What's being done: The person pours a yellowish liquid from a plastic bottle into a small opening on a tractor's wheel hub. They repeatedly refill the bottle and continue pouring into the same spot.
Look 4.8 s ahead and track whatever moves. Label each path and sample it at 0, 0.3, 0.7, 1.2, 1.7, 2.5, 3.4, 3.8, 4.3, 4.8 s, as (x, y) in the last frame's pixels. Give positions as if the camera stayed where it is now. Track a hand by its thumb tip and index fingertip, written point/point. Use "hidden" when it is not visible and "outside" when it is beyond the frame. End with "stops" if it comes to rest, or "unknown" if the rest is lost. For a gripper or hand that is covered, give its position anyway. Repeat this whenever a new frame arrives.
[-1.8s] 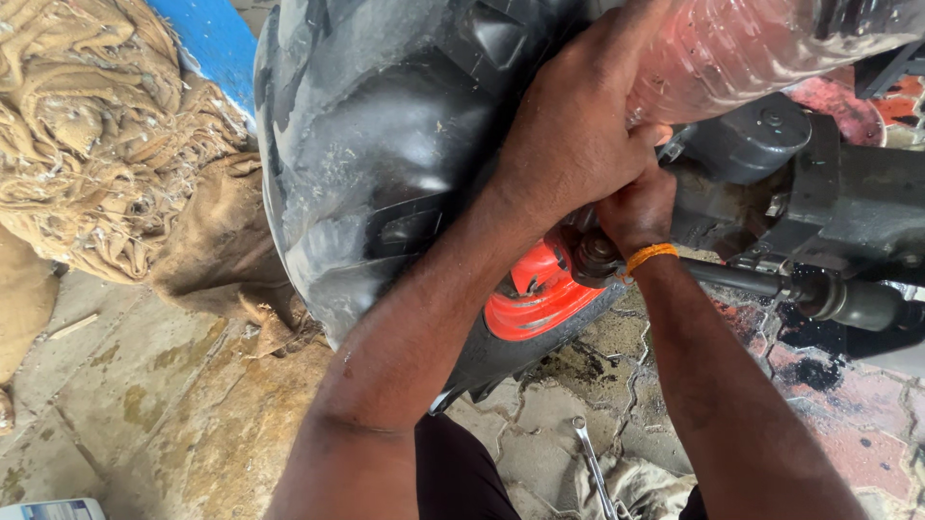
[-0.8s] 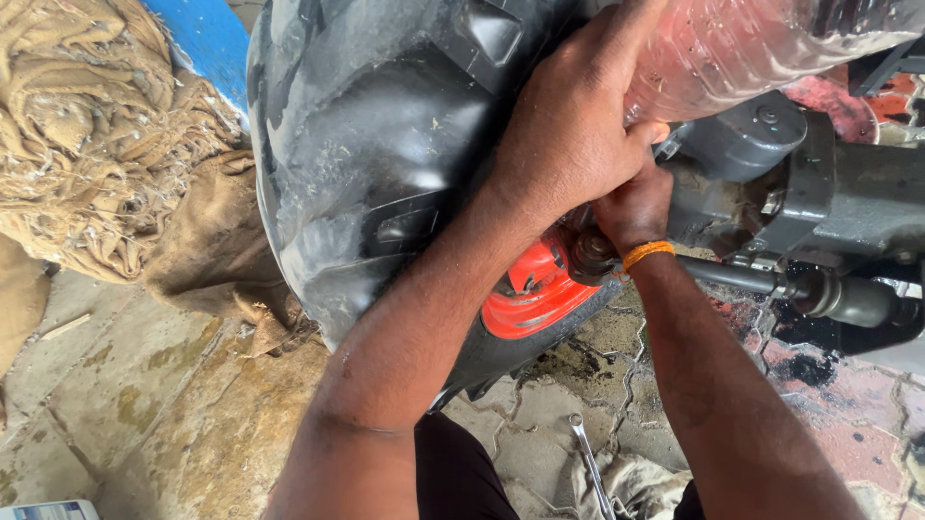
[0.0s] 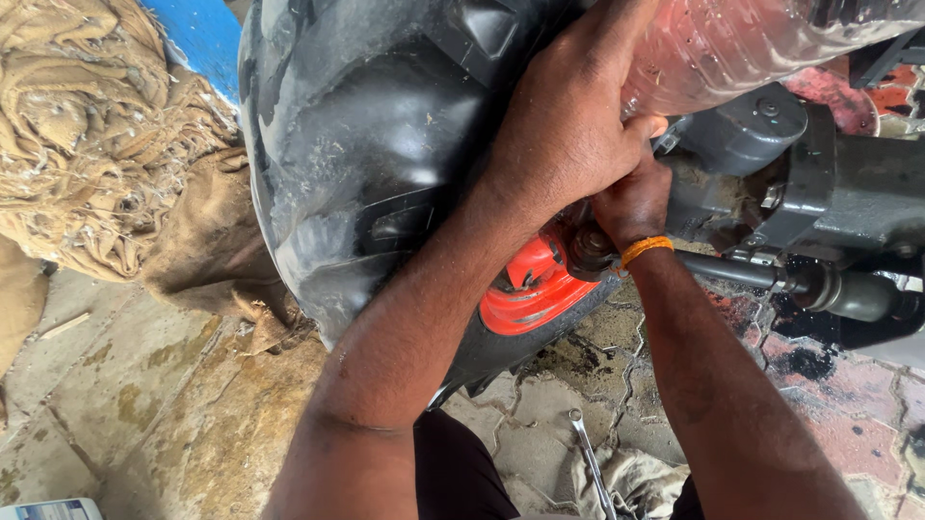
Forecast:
clear ribbed plastic bottle: (754, 36) (752, 38) (749, 41) (771, 13) (779, 7) (763, 5) (756, 5) (757, 6) stops
left hand: (660, 129)/outside (660, 128)/outside (661, 126)/outside (655, 122)/outside (662, 120)/outside (657, 114)/outside (658, 108)/outside stops

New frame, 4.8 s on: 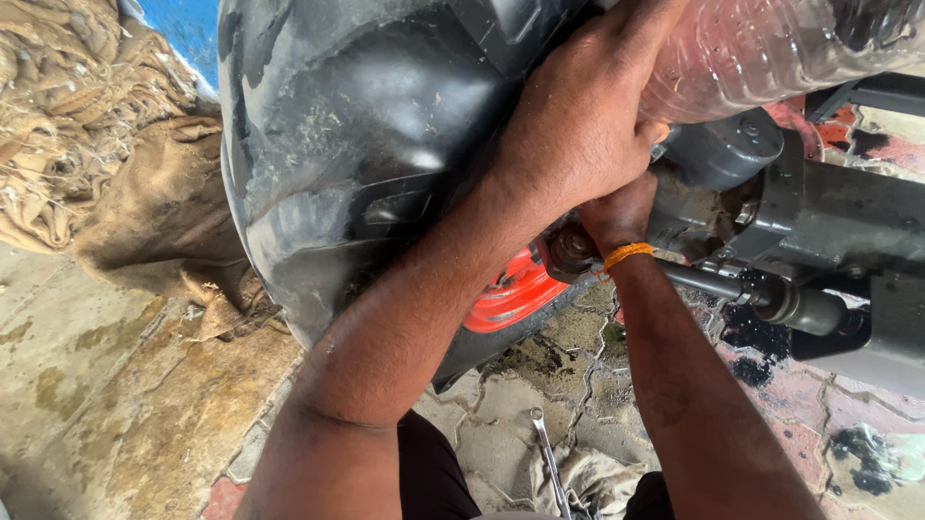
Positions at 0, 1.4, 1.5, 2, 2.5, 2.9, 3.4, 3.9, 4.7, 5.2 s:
clear ribbed plastic bottle: (773, 43) (743, 65) (741, 65) (740, 66) (739, 62) (741, 62) (742, 62) (737, 63) (755, 52) (764, 48)
left hand: (663, 122)/outside (656, 118)/(663, 25) (658, 118)/(663, 21) (659, 118)/(671, 22) (657, 114)/(667, 15) (656, 114)/(668, 12) (653, 118)/(659, 23) (654, 116)/(665, 18) (651, 116)/outside (656, 115)/outside
right hand: (574, 169)/(593, 155) (569, 173)/(597, 143) (566, 171)/(596, 140) (563, 168)/(600, 137) (564, 171)/(596, 140) (562, 171)/(594, 141) (559, 171)/(594, 141) (561, 171)/(595, 139) (564, 173)/(591, 145) (567, 174)/(591, 152)

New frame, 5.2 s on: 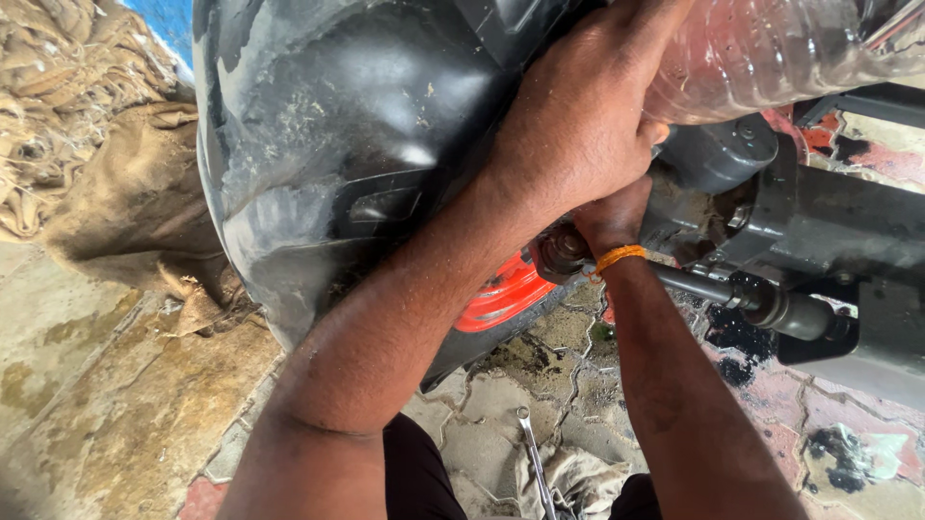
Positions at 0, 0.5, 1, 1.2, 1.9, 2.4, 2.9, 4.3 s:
clear ribbed plastic bottle: (778, 48) (792, 43) (798, 42) (795, 43) (793, 44) (793, 48) (789, 51) (783, 60)
left hand: (661, 114)/outside (663, 121)/outside (665, 123)/outside (661, 122)/outside (663, 118)/outside (659, 119)/outside (657, 122)/outside (659, 121)/(676, 2)

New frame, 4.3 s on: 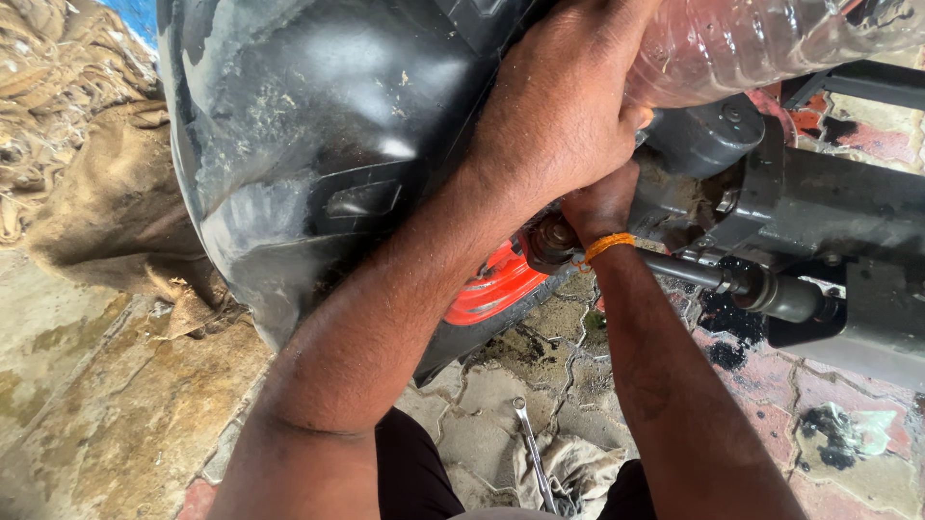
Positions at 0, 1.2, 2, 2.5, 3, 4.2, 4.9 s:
clear ribbed plastic bottle: (763, 38) (763, 39) (760, 43) (757, 42) (750, 51) (541, 372) (556, 357)
cut bottle-top funnel: hidden hidden hidden hidden hidden (557, 116) (578, 125)
left hand: (640, 106)/outside (649, 110)/outside (644, 113)/(645, 9) (652, 110)/(651, 2) (644, 121)/outside (571, 394)/(545, 342) (566, 394)/(544, 340)
right hand: (558, 155)/(575, 138) (559, 158)/(576, 143) (558, 156)/(574, 142) (554, 160)/(577, 140) (550, 159)/(575, 144) (568, 151)/(583, 133) (577, 152)/(595, 137)

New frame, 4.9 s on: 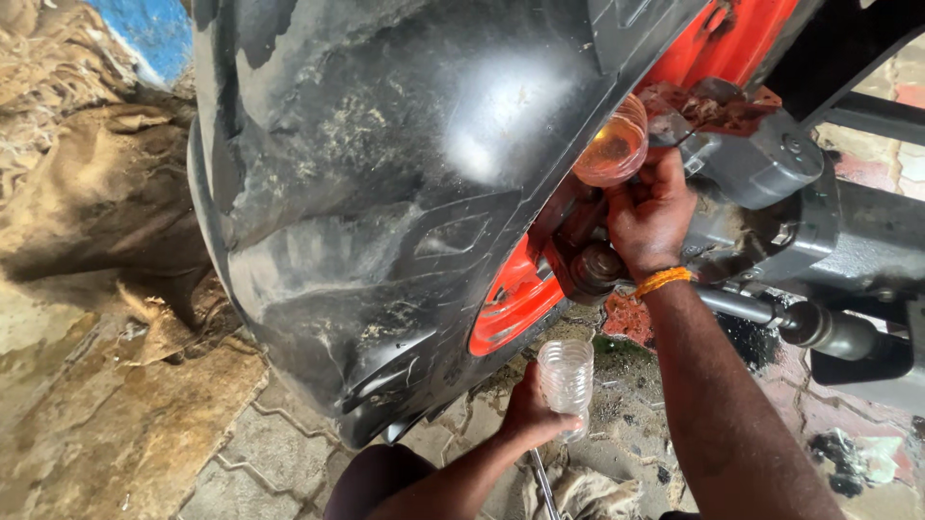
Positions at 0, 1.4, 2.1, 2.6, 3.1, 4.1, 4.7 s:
clear ribbed plastic bottle: (565, 384) (574, 385) (576, 384) (582, 385) (602, 376) (613, 368) (616, 366)
cut bottle-top funnel: (611, 143) (609, 139) (608, 139) (628, 152) hidden hidden hidden
left hand: (577, 425)/(552, 366) (587, 424)/(563, 361) (587, 423)/(565, 359) (593, 430)/(571, 364) (607, 432)/(577, 364) (614, 434)/(585, 363) (615, 434)/(587, 358)
right hand: (607, 171)/(630, 156) (607, 175)/(627, 156) (606, 173)/(627, 154) (659, 159)/(662, 144) (712, 146)/(695, 161) (651, 149)/(652, 137) (665, 147)/(653, 134)

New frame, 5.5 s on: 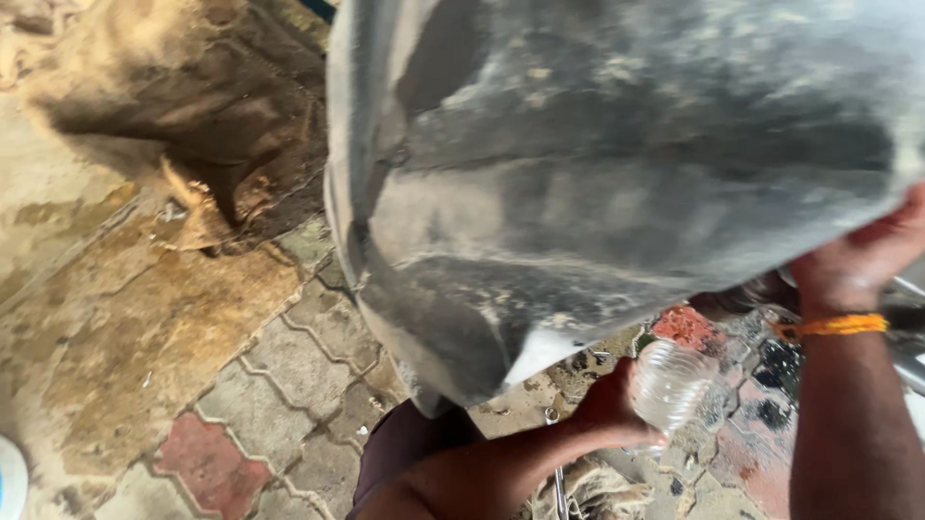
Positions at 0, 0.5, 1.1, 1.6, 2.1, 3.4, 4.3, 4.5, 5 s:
clear ribbed plastic bottle: (666, 390) (654, 389) (645, 396) (646, 400) (643, 400) outside outside outside outside
cut bottle-top funnel: hidden (819, 168) (797, 149) (784, 139) (792, 143) (789, 138) hidden hidden hidden
left hand: (660, 455)/(638, 372) (650, 447)/(630, 370) (649, 444)/(632, 370) (653, 446)/(644, 372) (646, 446)/(639, 373) outside outside outside outside
right hand: outside/(882, 144) (783, 179)/(824, 167) (772, 178)/(814, 162) (776, 178)/(808, 159) (780, 178)/(815, 160) (801, 178)/(837, 161) (812, 198)/(849, 170) (783, 195)/(821, 158) (768, 186)/(809, 155)

